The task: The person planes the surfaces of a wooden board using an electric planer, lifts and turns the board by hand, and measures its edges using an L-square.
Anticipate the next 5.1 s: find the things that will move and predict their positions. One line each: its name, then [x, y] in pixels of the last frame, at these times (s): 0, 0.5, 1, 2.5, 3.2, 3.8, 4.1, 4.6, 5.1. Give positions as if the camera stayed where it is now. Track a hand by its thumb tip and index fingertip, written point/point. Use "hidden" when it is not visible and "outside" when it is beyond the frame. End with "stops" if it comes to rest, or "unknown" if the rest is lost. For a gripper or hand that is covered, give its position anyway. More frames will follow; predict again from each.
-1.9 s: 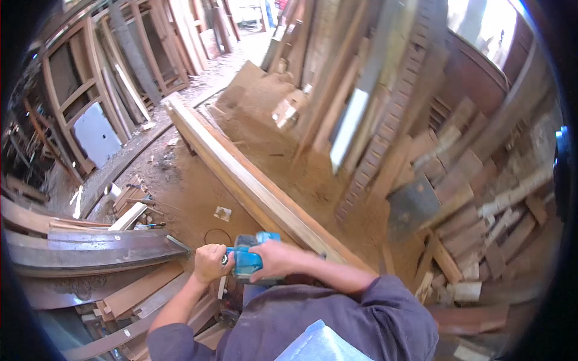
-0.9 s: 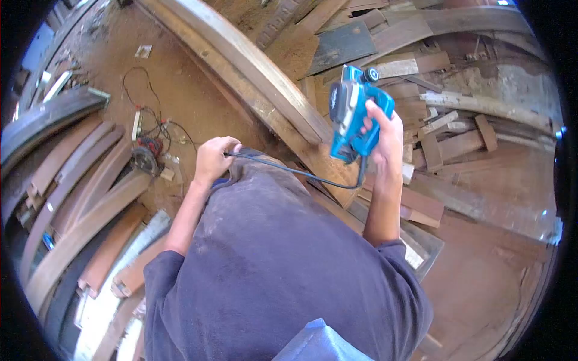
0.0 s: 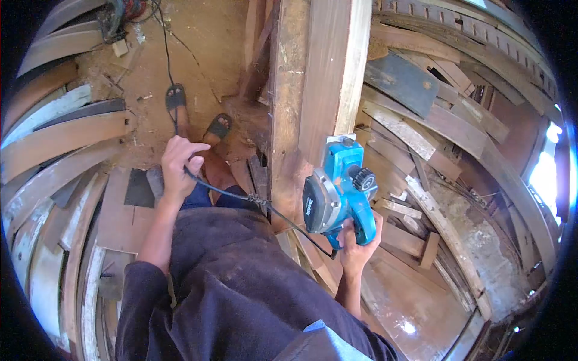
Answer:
blue electric planer: [341, 192] [350, 170] [363, 142] [376, 83] [387, 82] hidden outside [387, 3] hidden
black planer power cord: [248, 199] [231, 185] [224, 173] [224, 126] [275, 133] outside outside outside hidden
left hand: [208, 158]/[204, 147] [186, 155]/[192, 146] [174, 145]/[184, 138] [119, 192]/[152, 147] [220, 91]/[209, 72] unknown
right hand: [346, 222]/[359, 213] [358, 198]/[370, 191] [378, 163]/[390, 159] [408, 34]/[404, 37] [400, 105]/[413, 76] unknown

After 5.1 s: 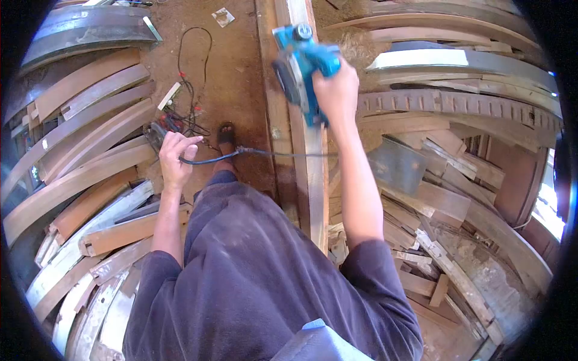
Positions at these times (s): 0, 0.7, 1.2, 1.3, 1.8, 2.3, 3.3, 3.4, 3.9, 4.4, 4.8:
blue electric planer: [303, 72] [323, 199] [320, 126] [317, 95] outside outside outside outside outside outside outside
black planer power cord: [238, 152] [255, 207] [259, 155] [251, 133] [274, 4] outside outside outside outside outside outside
left hand: [200, 145]/[198, 137] [228, 174]/[219, 162] [229, 130]/[224, 124] [220, 106]/[218, 103] outside outside outside outside outside outside outside
right hand: [322, 69]/[321, 57] [333, 218]/[343, 201] [332, 141]/[342, 120] [329, 109]/[340, 89] outside outside outside outside unknown

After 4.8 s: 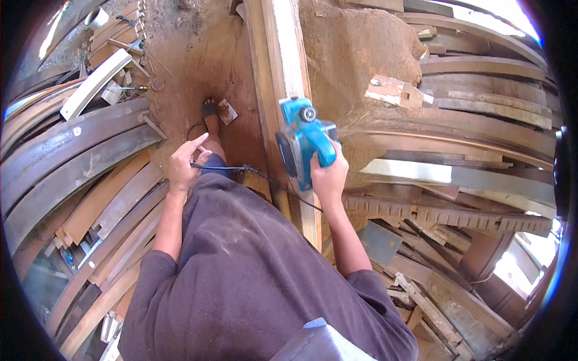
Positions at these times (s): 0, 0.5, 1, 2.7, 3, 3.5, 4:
blue electric planer: [305, 142] [286, 18] outside outside outside outside outside
black planer power cord: [242, 169] [215, 82] outside outside [209, 29] [211, 8] [213, 4]
left hand: [213, 153]/[206, 135] [176, 78]/[176, 74] [129, 9]/[144, 13] [169, 6]/[175, 12] [184, 17]/[184, 25] [178, 10]/[184, 19] [173, 13]/[180, 22]
right hand: [317, 153]/[327, 137] [299, 17]/[302, 10] outside outside outside outside outside

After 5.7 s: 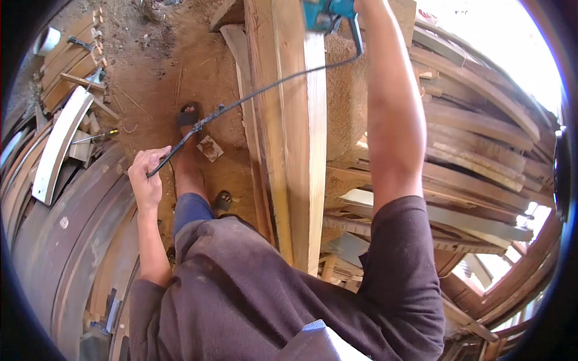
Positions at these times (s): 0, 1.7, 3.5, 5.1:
blue electric planer: [327, 14] [334, 115] [327, 227] hidden
black planer power cord: [219, 111] [230, 188] [258, 256] hidden
left hand: [158, 161]/[165, 158] [188, 231]/[195, 221] [229, 287]/[228, 279] unknown
right hand: outside [356, 69]/[351, 61] [347, 213]/[342, 205] unknown

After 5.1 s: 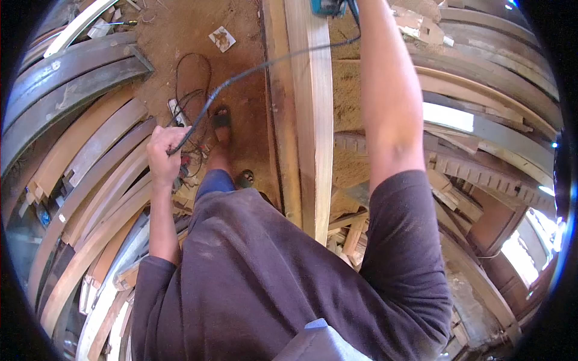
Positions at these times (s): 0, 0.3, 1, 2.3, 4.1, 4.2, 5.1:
blue electric planer: hidden [335, 101] [325, 259] [329, 237] hidden [321, 275] [319, 287]
black planer power cord: hidden [236, 147] [282, 261] [266, 238] hidden [273, 273] [285, 294]

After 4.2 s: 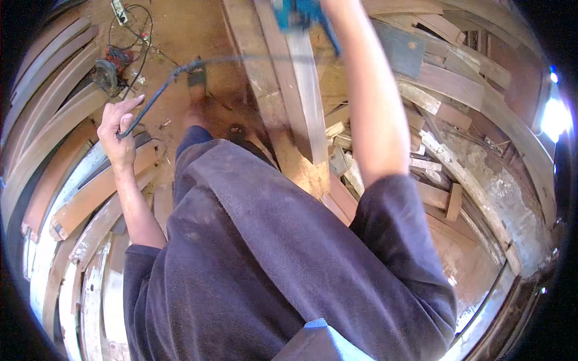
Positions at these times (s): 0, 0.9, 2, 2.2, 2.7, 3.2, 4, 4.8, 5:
blue electric planer: [301, 14] [317, 95] [326, 150] [324, 125] [304, 27] outside hidden hidden hidden
black planer power cord: [191, 65] [243, 150] [270, 181] [260, 166] [218, 93] [170, 37] outside hidden hidden
left hand: [133, 110]/[138, 96] [200, 158]/[188, 138] [236, 185]/[222, 160] [220, 167]/[203, 141] [164, 99]/[153, 76] [110, 51]/[109, 36] unknown
right hand: outside [338, 103]/[343, 83] [340, 166]/[350, 145] [339, 141]/[349, 117] [327, 46]/[335, 22] outside unknown

